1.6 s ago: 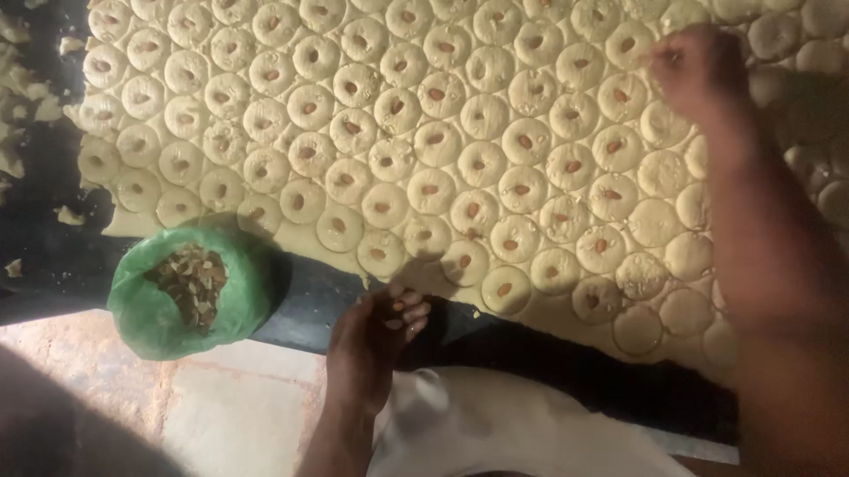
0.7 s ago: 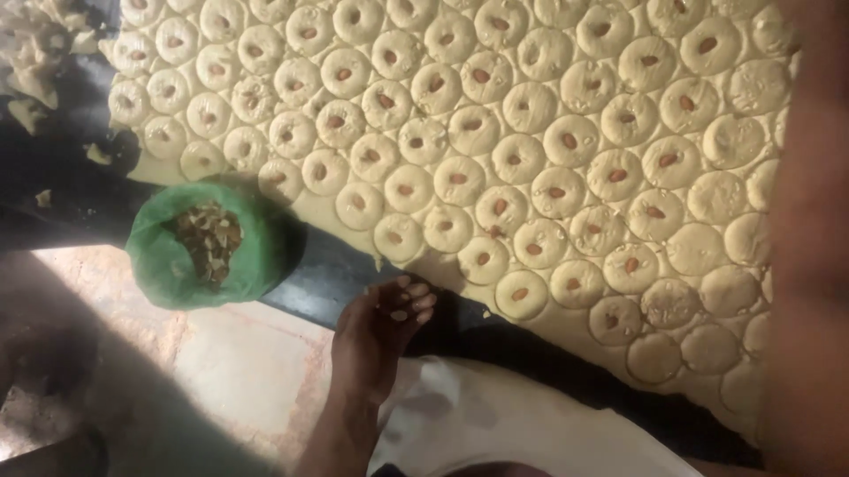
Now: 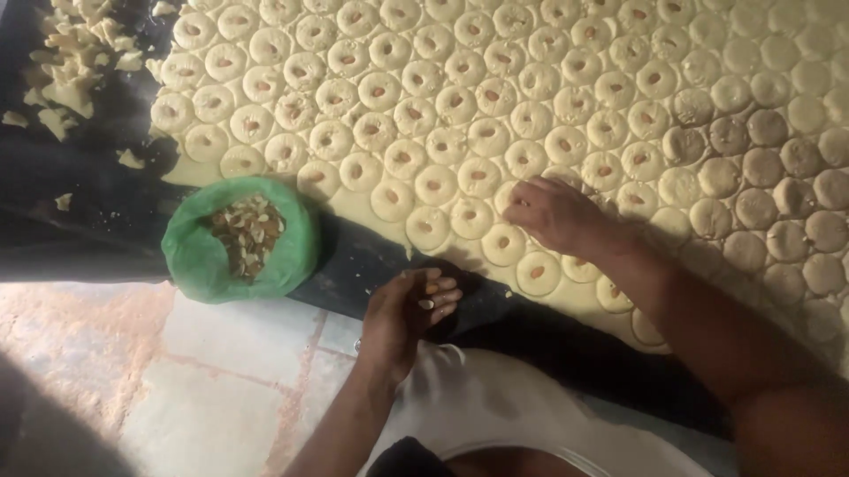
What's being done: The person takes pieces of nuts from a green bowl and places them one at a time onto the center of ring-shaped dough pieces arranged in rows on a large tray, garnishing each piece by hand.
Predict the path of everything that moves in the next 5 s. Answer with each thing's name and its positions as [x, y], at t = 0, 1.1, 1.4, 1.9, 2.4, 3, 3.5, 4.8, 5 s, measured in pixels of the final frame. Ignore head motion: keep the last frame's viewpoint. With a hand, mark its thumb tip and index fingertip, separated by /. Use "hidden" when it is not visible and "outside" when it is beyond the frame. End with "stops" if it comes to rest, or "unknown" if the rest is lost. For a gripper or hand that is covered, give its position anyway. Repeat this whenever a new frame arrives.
first handful of almond slices: [427, 299] [436, 289] [437, 254] [428, 265] [420, 274] hidden hidden hidden hidden
almond slice: hidden hidden hidden hidden [628, 76] outside outside hidden hidden
left hand: [408, 272]/[436, 272] [402, 265]/[433, 263] [371, 234]/[430, 233] [386, 249]/[449, 245] [368, 253]/[421, 249] [369, 247]/[419, 231] [432, 254]/[442, 236] [431, 268]/[451, 246] [448, 268]/[470, 248]
right hand: [527, 222]/[509, 215] outside [568, 155]/[569, 132] [454, 289]/[448, 276] [631, 83]/[641, 76] outside [581, 78]/[581, 53] [657, 282]/[664, 277] [681, 285]/[687, 282]

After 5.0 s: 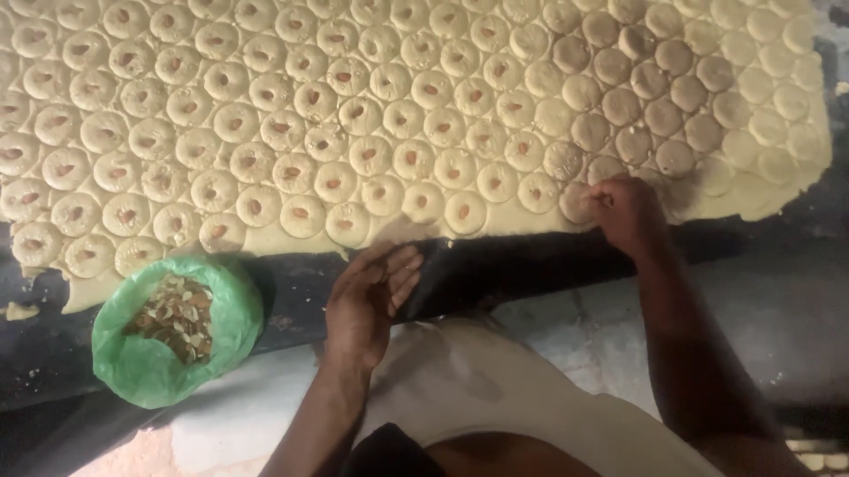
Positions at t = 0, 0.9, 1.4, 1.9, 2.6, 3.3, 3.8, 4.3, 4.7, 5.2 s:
almond slice: hidden [355, 301] [380, 286] [551, 149] hidden hidden hidden hidden hidden hidden
almond slice: hidden hidden hidden hidden [417, 267] [416, 245] hidden hidden hidden hidden
left hand: [376, 267]/[392, 241] [318, 266]/[395, 249] [337, 262]/[384, 258] [425, 257]/[432, 234] [403, 270]/[406, 252] [360, 296]/[365, 268] [277, 294]/[273, 279] [250, 261]/[244, 247] [213, 245]/[233, 245] [294, 268]/[301, 264]
right hand: [588, 201]/[592, 197] [380, 301]/[374, 285] [397, 289]/[393, 276] [550, 163]/[554, 156] [557, 152]/[567, 138] [426, 248]/[423, 241] [575, 110]/[575, 112] [572, 127]/[570, 129] [478, 166]/[478, 159] [349, 287]/[336, 270]

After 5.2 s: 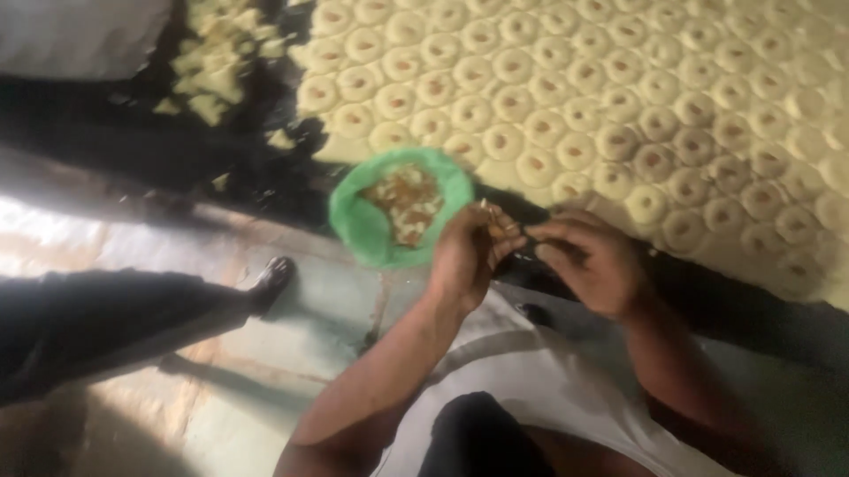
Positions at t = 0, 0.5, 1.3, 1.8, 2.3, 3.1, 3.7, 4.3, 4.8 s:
second handful of almond slices: [496, 225] [534, 216] [537, 210] [554, 229] [544, 237] [548, 225] [550, 231] [584, 247] [547, 237]
almond slice: hidden [545, 222] [711, 139] hidden hidden [701, 159] stops
almond slice: hidden hidden hidden [517, 234] [507, 250] [685, 136] [667, 133] stops
left hand: [483, 212]/[493, 210] [526, 211]/[537, 212] [534, 210]/[543, 211] [555, 228]/[560, 227] [552, 239]/[556, 242] [553, 226]/[559, 237] [553, 229]/[560, 241] [585, 257]/[586, 255] [552, 237]/[554, 238]
right hand: [545, 247]/[537, 227] [574, 215]/[576, 207] [749, 139]/[745, 135] [602, 211]/[595, 192] [569, 230]/[561, 228] [742, 113]/[749, 114] [723, 139]/[732, 135] [602, 238]/[600, 233] [772, 61]/[782, 64]

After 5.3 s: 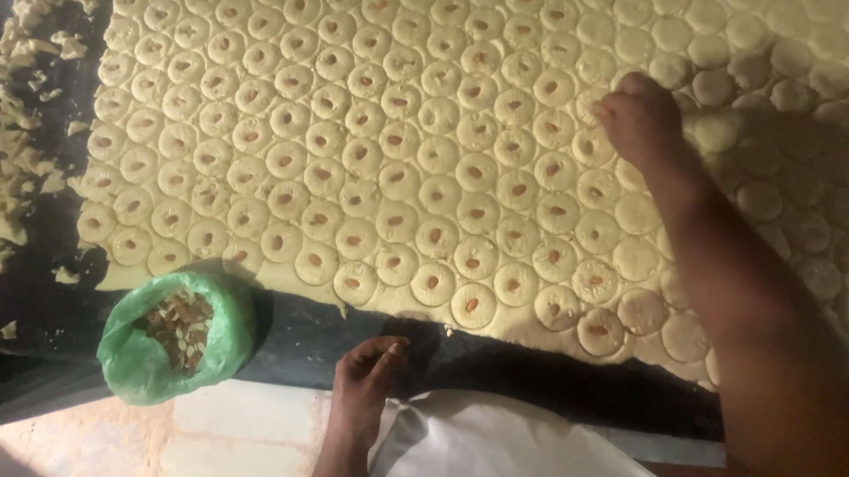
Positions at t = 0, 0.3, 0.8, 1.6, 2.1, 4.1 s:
left hand: [397, 351]/[404, 345] [388, 333]/[398, 332] [375, 335]/[380, 340] [354, 313]/[358, 313] [379, 305]/[381, 306] [352, 276]/[357, 277]
right hand: [597, 109]/[608, 110] [526, 232]/[529, 230] [384, 388]/[382, 368] [596, 60]/[603, 57] [591, 69]/[607, 56] unknown

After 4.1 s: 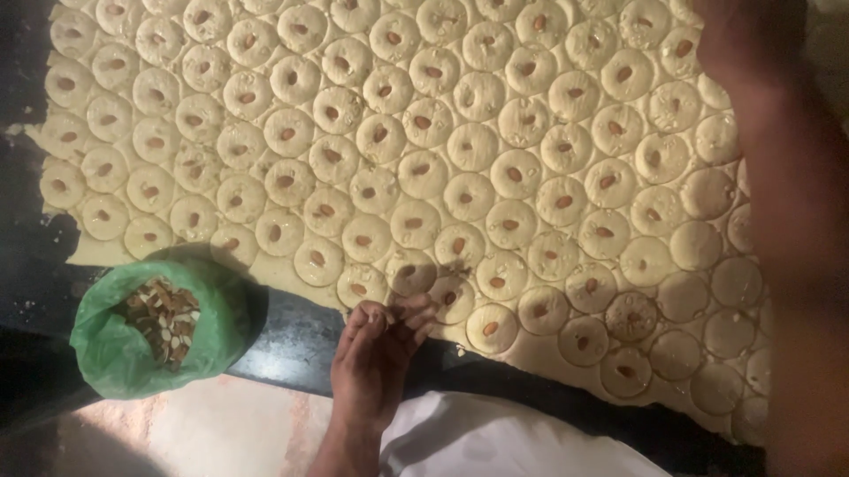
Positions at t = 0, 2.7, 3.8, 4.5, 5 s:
left hand: [379, 315]/[385, 318] [240, 292]/[241, 287] [281, 270]/[293, 287] [400, 365]/[393, 376] [423, 312]/[433, 320]

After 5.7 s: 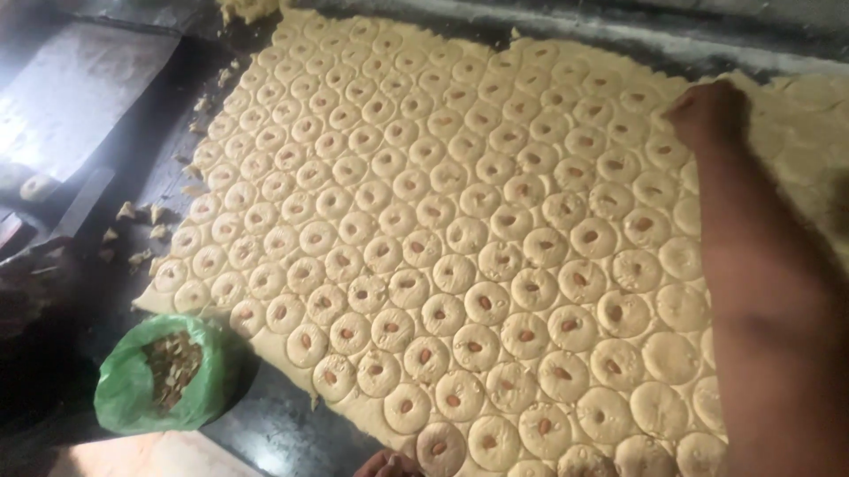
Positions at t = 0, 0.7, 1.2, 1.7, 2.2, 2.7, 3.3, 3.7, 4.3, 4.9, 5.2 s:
left hand: [393, 455]/[407, 465] [347, 462]/[361, 443] [309, 457]/[362, 452] [334, 458]/[382, 465] [366, 447]/[410, 468] [370, 465]/[408, 474] [338, 453]/[397, 466] [356, 459]/[408, 468] [390, 463]/[439, 475] [360, 460]/[430, 471] [333, 468]/[414, 473]
right hand: [674, 110]/[680, 109] [486, 417]/[484, 404] outside outside [533, 469]/[539, 463] [625, 457]/[631, 459] outside outside outside outside outside

